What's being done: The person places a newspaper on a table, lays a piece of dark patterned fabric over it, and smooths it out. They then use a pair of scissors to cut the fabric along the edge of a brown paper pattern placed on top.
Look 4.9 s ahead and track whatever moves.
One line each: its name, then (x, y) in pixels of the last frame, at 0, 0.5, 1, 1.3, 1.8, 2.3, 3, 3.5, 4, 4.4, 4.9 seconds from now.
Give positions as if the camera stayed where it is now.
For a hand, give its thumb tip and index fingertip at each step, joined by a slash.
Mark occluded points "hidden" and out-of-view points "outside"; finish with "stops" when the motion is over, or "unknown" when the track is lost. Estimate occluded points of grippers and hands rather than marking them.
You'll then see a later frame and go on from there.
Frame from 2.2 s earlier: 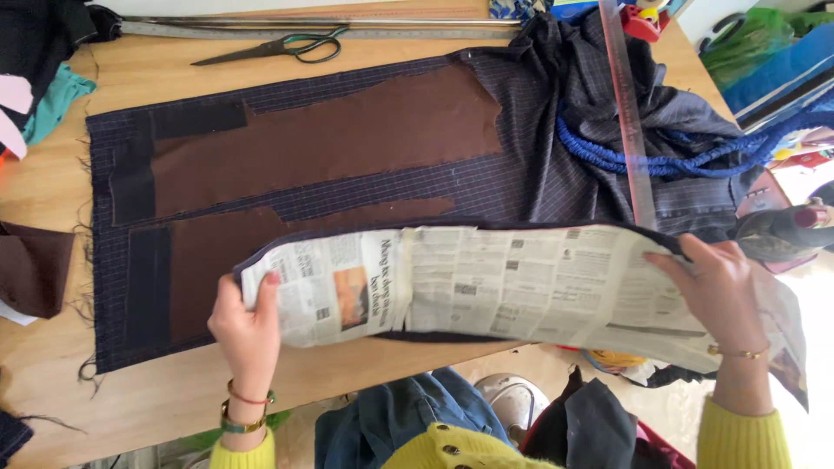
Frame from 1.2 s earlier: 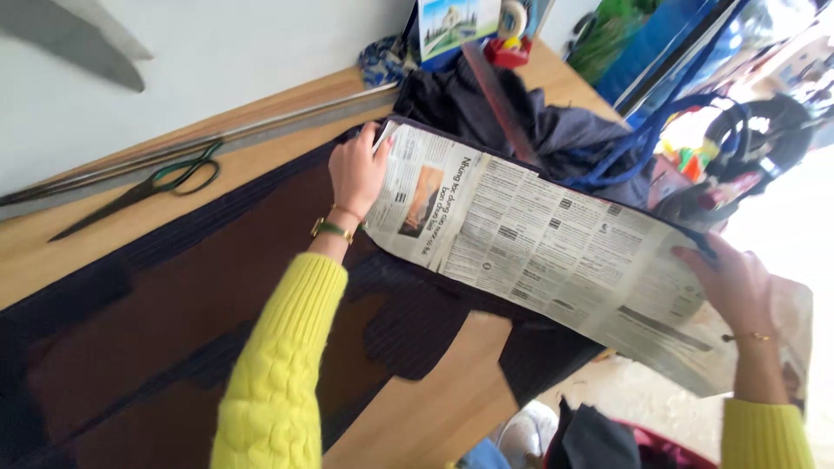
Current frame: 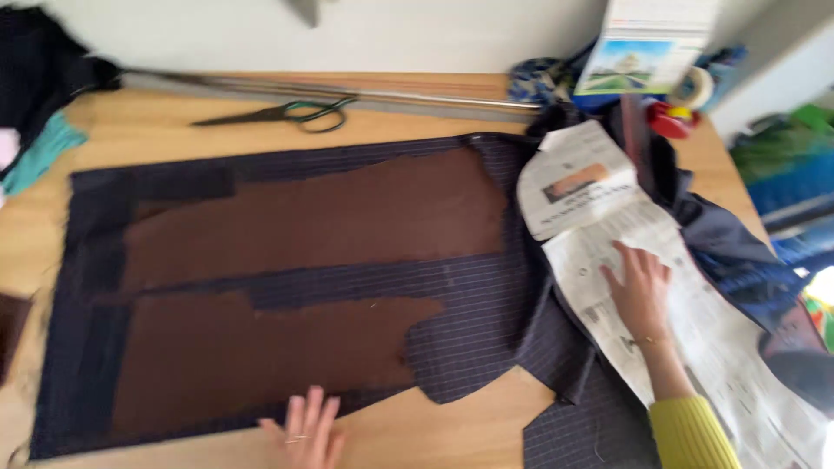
newspaper pattern with dark fabric backing: (658, 302) (638, 305) stops
green-handled tailor's scissors: (278, 115) (278, 115) (278, 115) (275, 114) (270, 119) (339, 231) outside outside outside outside outside
left hand: (342, 431)/(333, 399) (120, 456)/outside (121, 449)/outside (123, 448)/(67, 467) (123, 444)/(63, 465) (131, 443)/(66, 464) (226, 458)/(198, 420) outside/(368, 419) (414, 415)/(413, 369) stops
right hand: (603, 268)/(615, 243) (391, 182)/(384, 159) (332, 112)/(322, 95) (326, 120)/(325, 103) (327, 134)/(338, 126) (372, 268)/(390, 267) outside/(341, 465) outside outside outside outside

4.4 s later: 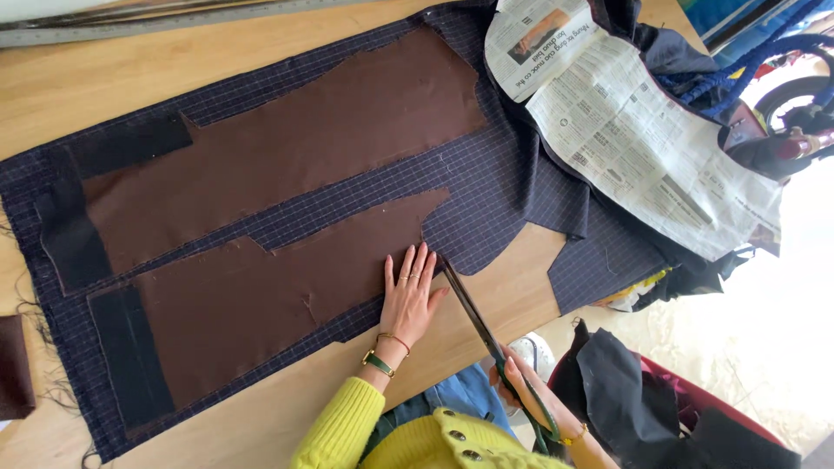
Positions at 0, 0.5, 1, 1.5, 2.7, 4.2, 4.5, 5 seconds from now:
green-handled tailor's scissors: (498, 354) (493, 354) (491, 354) (497, 358) (517, 319) (522, 302) (520, 303) (522, 308)
left hand: (446, 289)/(433, 252) (446, 289)/(433, 251) (447, 289)/(435, 252) (431, 276)/(440, 259) stops
right hand: (507, 361)/(480, 342) (497, 360)/(474, 349) (497, 357)/(474, 347) (514, 364)/(483, 380) (533, 315)/(513, 333) (532, 306)/(512, 308) (529, 304)/(515, 320) (534, 305)/(519, 319)

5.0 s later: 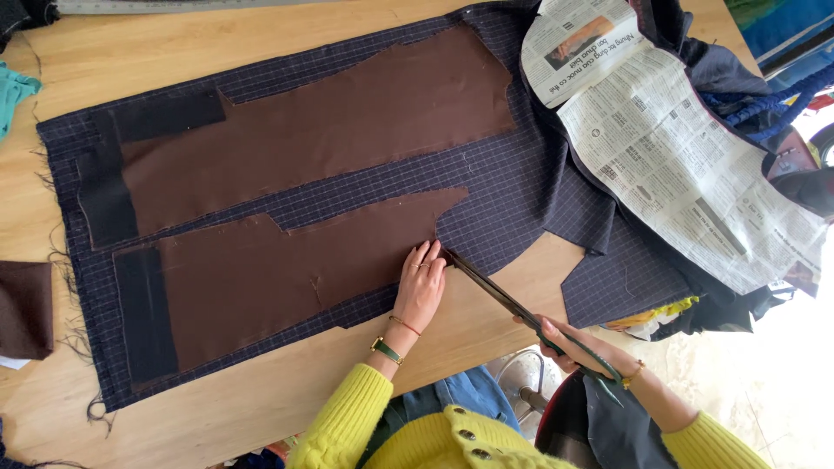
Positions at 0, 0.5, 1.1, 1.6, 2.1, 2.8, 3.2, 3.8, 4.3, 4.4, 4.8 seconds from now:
green-handled tailor's scissors: (526, 317) (512, 317) (509, 317) (502, 318) (497, 322) (487, 326) (483, 327) (492, 357) (495, 376) stops
left hand: (443, 270)/(442, 263) (442, 270)/(440, 266) (442, 271)/(441, 268) (440, 270)/(440, 268) (438, 270)/(438, 271) (436, 269)/(437, 269) (435, 269)/(436, 266) (442, 275)/(436, 271) (427, 262)/(431, 269) (426, 261)/(430, 267) (396, 240)/(397, 241)
right hand: (540, 315)/(523, 328) (522, 317)/(502, 320) (515, 315)/(500, 330) (508, 319)/(500, 337) (503, 325)/(483, 340) (492, 329)/(475, 345) (485, 329)/(473, 350) (503, 363)/(478, 376) (510, 392)/(482, 394) stops

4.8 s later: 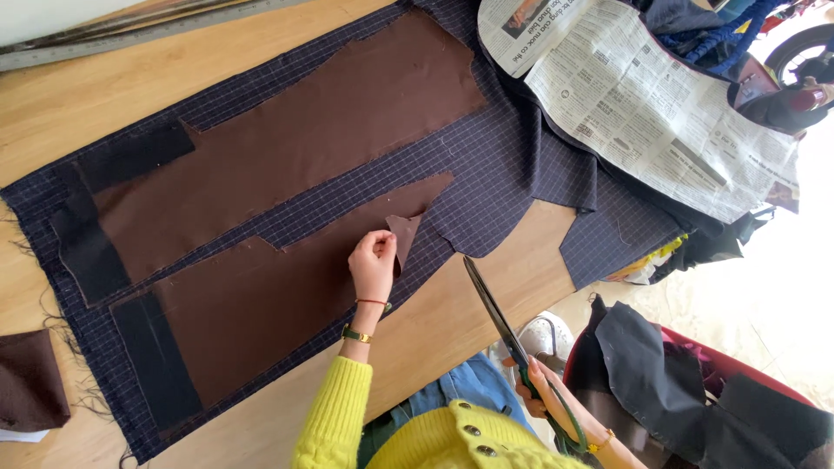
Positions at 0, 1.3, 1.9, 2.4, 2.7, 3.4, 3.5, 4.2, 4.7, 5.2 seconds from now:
left hand: (392, 236)/(393, 237) (438, 252)/(438, 260) (443, 254)/(442, 260) (442, 254)/(441, 263) (442, 255)/(441, 261) (440, 252)/(440, 260) (439, 252)/(441, 261) (438, 255)/(439, 262) (439, 253)/(439, 262) (422, 246)/(419, 252)
right hand: (530, 360)/(503, 368) (532, 340)/(503, 348) (530, 341)/(502, 347) (528, 342)/(503, 349) (529, 342)/(500, 349) (527, 346)/(501, 350) (527, 346)/(500, 349) (523, 350)/(499, 348) stops

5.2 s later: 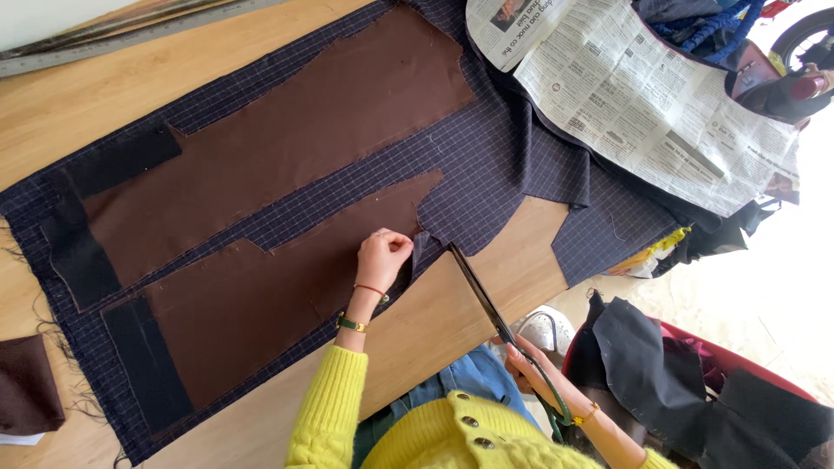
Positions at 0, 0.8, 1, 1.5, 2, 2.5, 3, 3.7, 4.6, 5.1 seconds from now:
green-handled tailor's scissors: (506, 334) (506, 333) (506, 333) (504, 333) (504, 332) (489, 349) (484, 345) stops
left hand: (411, 244)/(409, 249) (397, 239)/(398, 244) (397, 240)/(397, 243) (399, 241)/(399, 245) (408, 242)/(408, 248) (414, 249)/(414, 253) (384, 299)/(380, 301) (379, 288)/(374, 295) (380, 292)/(373, 296) (365, 317)/(360, 306)
right hand: (509, 348)/(487, 340) (512, 343)/(487, 337) (512, 343)/(487, 337) (512, 343)/(487, 338) (512, 343)/(487, 338) (497, 362)/(473, 355) (492, 357)/(489, 371) (491, 356)/(467, 348) stops

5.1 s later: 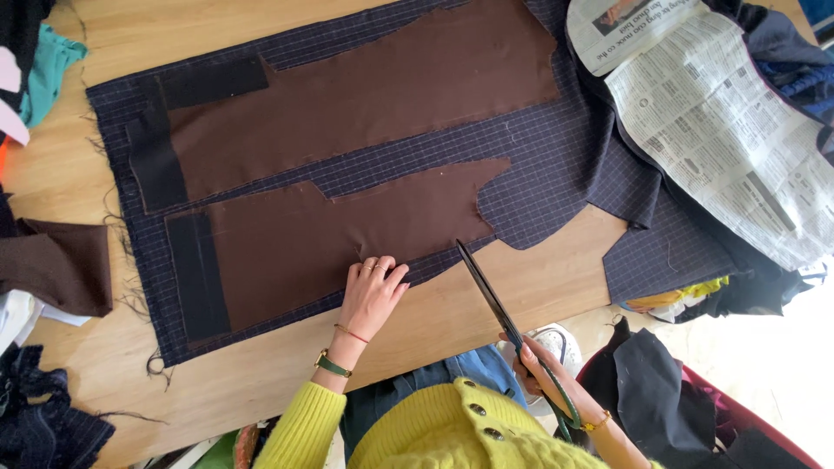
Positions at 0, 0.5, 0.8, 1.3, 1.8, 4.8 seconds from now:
green-handled tailor's scissors: (513, 334) (475, 331) (435, 331) (364, 338) (305, 293) outside
left hand: (405, 283)/(403, 271) (414, 286)/(396, 248) (394, 301)/(368, 262) (273, 346)/(223, 330) (218, 367)/(165, 366) unknown
right hand: (524, 348)/(495, 335) (497, 336)/(475, 329) (469, 331)/(449, 326) (403, 323)/(393, 324) (372, 298)/(351, 290) (419, 123)/(417, 87)

